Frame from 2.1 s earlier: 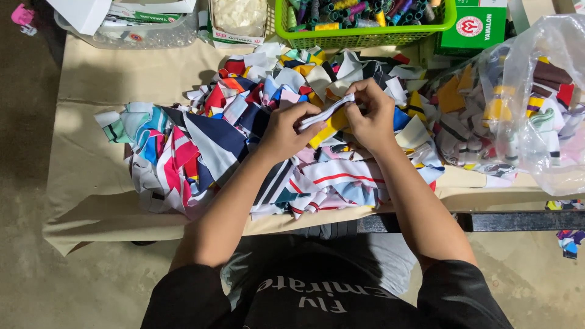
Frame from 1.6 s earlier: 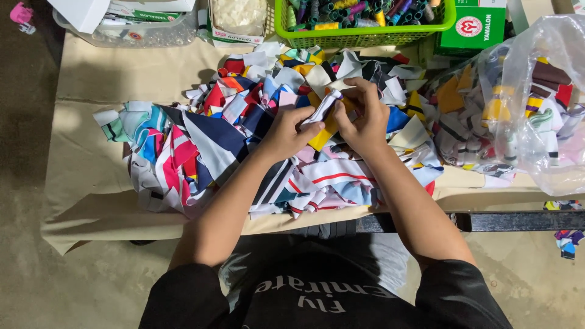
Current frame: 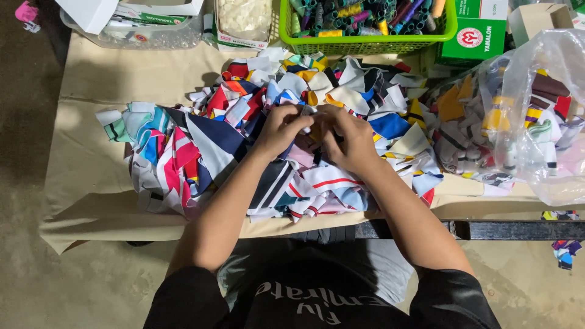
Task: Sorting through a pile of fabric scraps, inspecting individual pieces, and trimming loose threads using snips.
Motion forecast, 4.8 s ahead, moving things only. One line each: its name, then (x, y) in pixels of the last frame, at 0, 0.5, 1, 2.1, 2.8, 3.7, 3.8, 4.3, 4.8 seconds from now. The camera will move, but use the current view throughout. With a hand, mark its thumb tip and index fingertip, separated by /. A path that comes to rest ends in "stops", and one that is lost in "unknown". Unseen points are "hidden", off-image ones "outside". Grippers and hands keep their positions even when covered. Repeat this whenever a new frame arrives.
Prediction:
white and yellow fabric strip with purple stripe: (307, 115) (310, 124) (317, 115) (320, 115) (322, 115) (313, 125) (316, 124) (311, 115) (318, 121)
left hand: (314, 118)/(305, 131) (317, 125)/(316, 122) (321, 116)/(317, 111) (320, 117)/(317, 111) (315, 116)/(316, 113) (314, 118)/(317, 116) (318, 120)/(316, 111) (316, 115)/(314, 108) (318, 121)/(329, 115)
right hand: (325, 129)/(319, 113) (321, 122)/(315, 112) (336, 118)/(331, 110) (330, 120)/(329, 111) (323, 116)/(320, 106) (319, 114)/(314, 109) (322, 111)/(316, 108) (324, 111)/(319, 104) (320, 126)/(317, 96)

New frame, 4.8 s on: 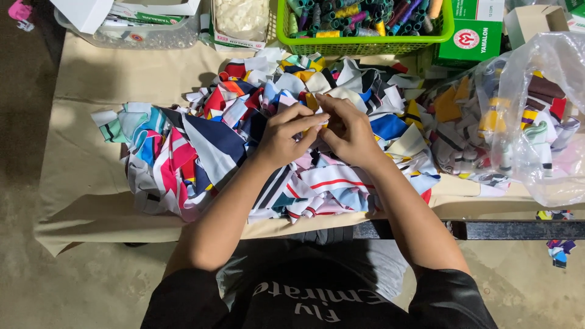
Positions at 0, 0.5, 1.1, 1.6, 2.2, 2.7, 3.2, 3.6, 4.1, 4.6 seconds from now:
white and yellow fabric strip with purple stripe: (316, 122) (318, 119) (319, 118) (319, 123) (536, 197) (549, 102) stops
left hand: (317, 122)/(327, 117) (313, 121)/(314, 115) (313, 119)/(312, 111) (311, 117)/(308, 110) (325, 141)/(323, 133) (327, 141)/(325, 138) (324, 165)/(344, 144) (224, 240)/(227, 238) (124, 265)/(111, 270) (174, 256)/(161, 241)
right hand: (319, 127)/(316, 98) (320, 128)/(316, 108) (326, 122)/(320, 112) (327, 121)/(307, 116) outside (418, 189)/(409, 163) (306, 202)/(294, 154) (305, 191)/(312, 143) (320, 158)/(329, 127) (328, 153)/(331, 131)

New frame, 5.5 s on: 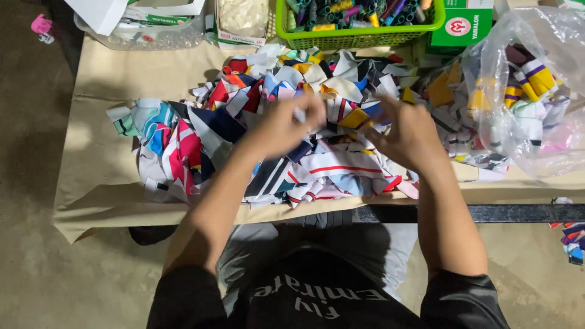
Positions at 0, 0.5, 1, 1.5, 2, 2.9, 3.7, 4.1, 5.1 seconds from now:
long yellow and cream fabric strip: (341, 89) (314, 75) (339, 93) (369, 104) (336, 117) (364, 85) (335, 123) (339, 115) (330, 117)
left hand: (323, 117)/(321, 124) (304, 70)/(302, 71) (328, 104)/(319, 107) (315, 147)/(314, 153) (316, 135)/(316, 139) (329, 110)/(329, 99) (322, 106)/(332, 102) (311, 101)/(310, 96) (330, 112)/(332, 127)
right hand: (365, 132)/(369, 101) (319, 103)/(326, 73) (355, 88)/(352, 91) (419, 67)/(404, 70) (352, 90)/(351, 81) (400, 74)/(390, 69) (338, 133)/(344, 141) (343, 117)/(332, 110) (322, 116)/(312, 80)

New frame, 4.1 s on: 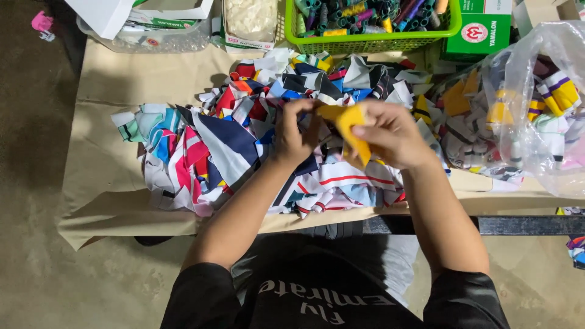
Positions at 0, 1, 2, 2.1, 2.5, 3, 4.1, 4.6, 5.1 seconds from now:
long yellow and cream fabric strip: (349, 126) (339, 128) (314, 117) (314, 117) (318, 105) (315, 124) (317, 105) (293, 105) (297, 100)
left hand: (320, 111)/(319, 105) (340, 122)/(341, 137) (295, 101)/(302, 76) (289, 95)/(294, 71) (290, 91)/(287, 92) (298, 86)/(294, 82) (304, 87)/(303, 80) (260, 84)/(246, 57) (271, 83)/(248, 59)
right hand: (354, 130)/(342, 122) (332, 127)/(321, 89) (326, 133)/(328, 140) (325, 138)/(330, 149) (336, 114)/(330, 114) (337, 154)/(323, 153) (352, 117)/(343, 122) (332, 138)/(333, 151) (340, 143)/(338, 135)

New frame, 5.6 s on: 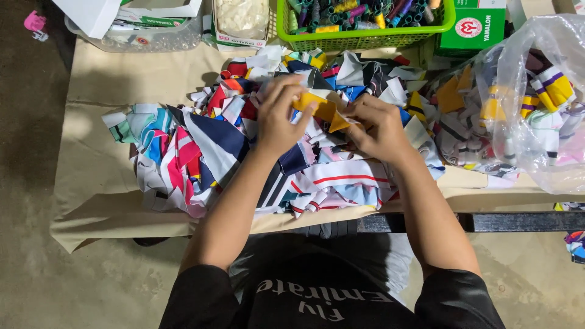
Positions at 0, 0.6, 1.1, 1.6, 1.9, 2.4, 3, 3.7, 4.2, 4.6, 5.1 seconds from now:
long yellow and cream fabric strip: (320, 108) (314, 115) (305, 103) (307, 104) (306, 108) (312, 110) (311, 113) (249, 98) (258, 110) (214, 99) (307, 123)
left hand: (315, 102)/(306, 96) (300, 99)/(314, 86) (313, 104)/(311, 103) (315, 103)/(310, 101) (316, 109)/(313, 106) (318, 115)/(306, 121) (319, 112)/(318, 111) (91, 84)/(99, 75) (158, 47)/(182, 45) (38, 65)/(26, 51) (326, 127)/(331, 126)
right hand: (348, 121)/(342, 115) (336, 123)/(339, 125) (338, 109)/(330, 116) (326, 119)/(325, 109) (327, 114)/(332, 91) (335, 114)/(332, 110) (336, 118)/(328, 116) (408, 75)/(401, 83) (400, 78)/(391, 88) (385, 79)/(378, 88) (335, 121)/(336, 119)

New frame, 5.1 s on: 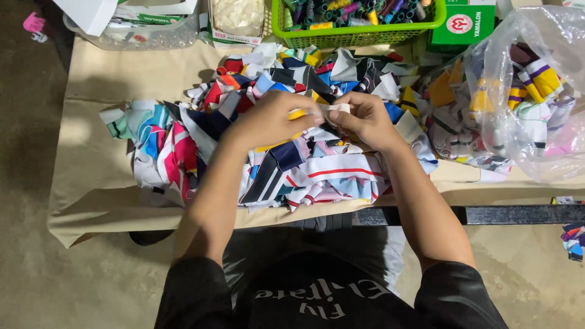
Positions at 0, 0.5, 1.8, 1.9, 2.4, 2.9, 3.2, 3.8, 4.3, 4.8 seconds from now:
long yellow and cream fabric strip: (302, 117) (304, 120) (302, 105) (300, 100) (302, 104) (307, 110) (306, 114) (306, 110) (302, 110) (303, 106)
left hand: (320, 120)/(325, 119) (337, 116)/(332, 100) (321, 103)/(330, 98) (320, 107)/(335, 99) (324, 107)/(334, 102) (326, 108)/(325, 102) (324, 109)/(322, 109) (331, 109)/(331, 108) (322, 109)/(322, 105) (324, 113)/(327, 110)
right hand: (329, 116)/(330, 113) (333, 118)/(327, 115) (355, 86)/(350, 84) (339, 100)/(335, 96) (331, 107)/(331, 104) (329, 109)/(327, 104) (330, 104)/(330, 101) (336, 114)/(332, 109) (332, 113)/(330, 108) (336, 98)/(336, 96)

